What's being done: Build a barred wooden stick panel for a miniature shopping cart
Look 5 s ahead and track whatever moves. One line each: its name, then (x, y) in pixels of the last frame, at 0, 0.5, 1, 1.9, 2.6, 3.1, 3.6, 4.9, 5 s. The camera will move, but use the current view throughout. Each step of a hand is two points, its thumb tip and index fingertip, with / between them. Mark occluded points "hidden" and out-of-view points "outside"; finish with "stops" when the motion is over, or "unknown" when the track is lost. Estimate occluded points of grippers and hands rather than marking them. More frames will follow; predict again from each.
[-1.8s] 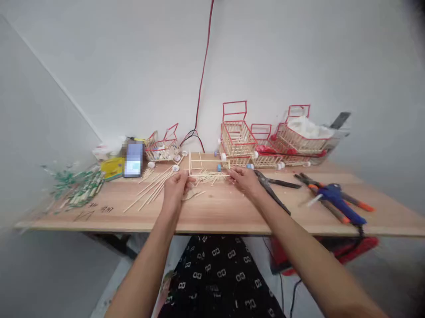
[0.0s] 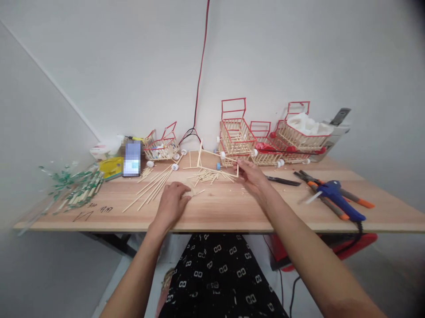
rectangular wooden stick frame: (218, 163) (208, 187) (225, 167) (255, 169) (278, 194) (226, 200) (214, 198) (207, 204) (203, 208)
crumpled beige paper: (189, 191) (140, 173) (123, 186) hidden (142, 176) (145, 194) stops
bunch of long wooden sticks: (150, 187) (150, 187) (150, 187) (158, 184) stops
left hand: (189, 195)/(191, 191) (135, 176)/(133, 176) (118, 185)/(118, 179) (176, 176)/(180, 181) (133, 179)/(130, 180) (119, 185)/(121, 177) (192, 189)/(194, 196) (186, 195)/(185, 201) (180, 197)/(179, 204)
right hand: (236, 159)/(233, 164) (224, 174)/(222, 180) (238, 161)/(238, 165) (274, 167)/(273, 170) (295, 188)/(295, 193) (246, 187)/(244, 195) (235, 185)/(233, 193) (238, 188)/(234, 193) (231, 186)/(228, 188)

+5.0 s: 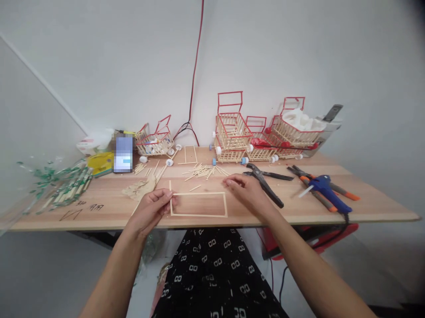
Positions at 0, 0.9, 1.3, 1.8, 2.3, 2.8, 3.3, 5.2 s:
rectangular wooden stick frame: (199, 204) (193, 193) (195, 194) (195, 195) (195, 195) (196, 195) (204, 194) (204, 194)
crumpled beige paper: (138, 190) (138, 190) (138, 190) (138, 190) (138, 190) (138, 190) (138, 190) (139, 173)
short wooden stick: hidden (229, 176) (215, 180) (212, 185) (212, 185) (221, 181) (230, 179) outside
left hand: (175, 194)/(173, 200) (176, 190)/(177, 194) (178, 191)/(179, 197) (178, 192)/(179, 198) (180, 192)/(180, 198) (180, 191)/(180, 194) (177, 187)/(173, 178) (133, 176)/(133, 177)
right hand: (227, 181)/(223, 183) (234, 181)/(234, 185) (216, 180)/(216, 184) (213, 182)/(216, 188) (212, 182)/(215, 187) (222, 176)/(222, 180) (232, 173)/(231, 177) (423, 213)/(408, 231)

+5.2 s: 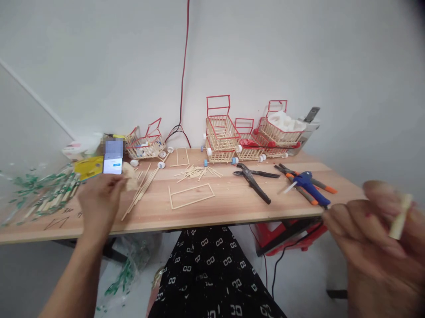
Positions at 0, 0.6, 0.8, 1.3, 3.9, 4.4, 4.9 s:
crumpled beige paper: (130, 177) (167, 210) (170, 210) (196, 217) (202, 250) (222, 268) (70, 195)
short wooden stick: (400, 217) (219, 199) (218, 202) (185, 171) hidden hidden hidden
left hand: (124, 180)/(124, 181) (211, 202)/(211, 193) (221, 200)/(219, 202) (184, 167)/(181, 169) unknown
right hand: (374, 200)/(366, 216) (220, 201)/(221, 209) (219, 206)/(219, 212) (214, 206)/(215, 222) (309, 179)/(314, 199) (351, 176)/(344, 207) (348, 165)/(350, 160)

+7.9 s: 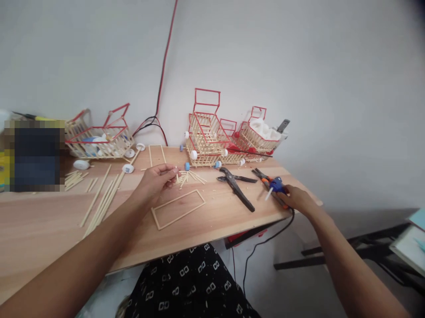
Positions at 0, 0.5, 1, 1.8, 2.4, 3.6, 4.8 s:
short wooden stick: (177, 173) (170, 173) (165, 168) (162, 159) (167, 159) (167, 159) (163, 155)
blue hot glue gun: (278, 187) (264, 182) (240, 174) (201, 155) (203, 159) stops
left hand: (182, 170)/(179, 171) (174, 167)/(173, 169) (172, 164)/(168, 168) (167, 157)/(167, 161) (170, 160)/(168, 161) (169, 160)/(168, 160) (163, 156)/(164, 155)

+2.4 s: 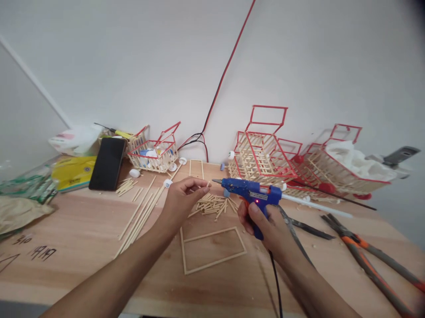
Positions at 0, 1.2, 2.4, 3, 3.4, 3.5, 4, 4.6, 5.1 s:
short wooden stick: (209, 185) (209, 186) (204, 181) (196, 181) stops
blue hot glue gun: (254, 194) (251, 195) (256, 198) (240, 202) stops
left hand: (211, 189)/(209, 187) (211, 189)/(210, 187) (205, 183)/(206, 180) (201, 181)/(200, 180) stops
right hand: (247, 204)/(241, 221) (243, 206)/(246, 227) (247, 210)/(242, 221) (233, 211)/(238, 229) (230, 214)/(238, 228) (230, 214)/(238, 227) (231, 213)/(233, 220) (230, 214)/(233, 221) (229, 214)/(235, 224)

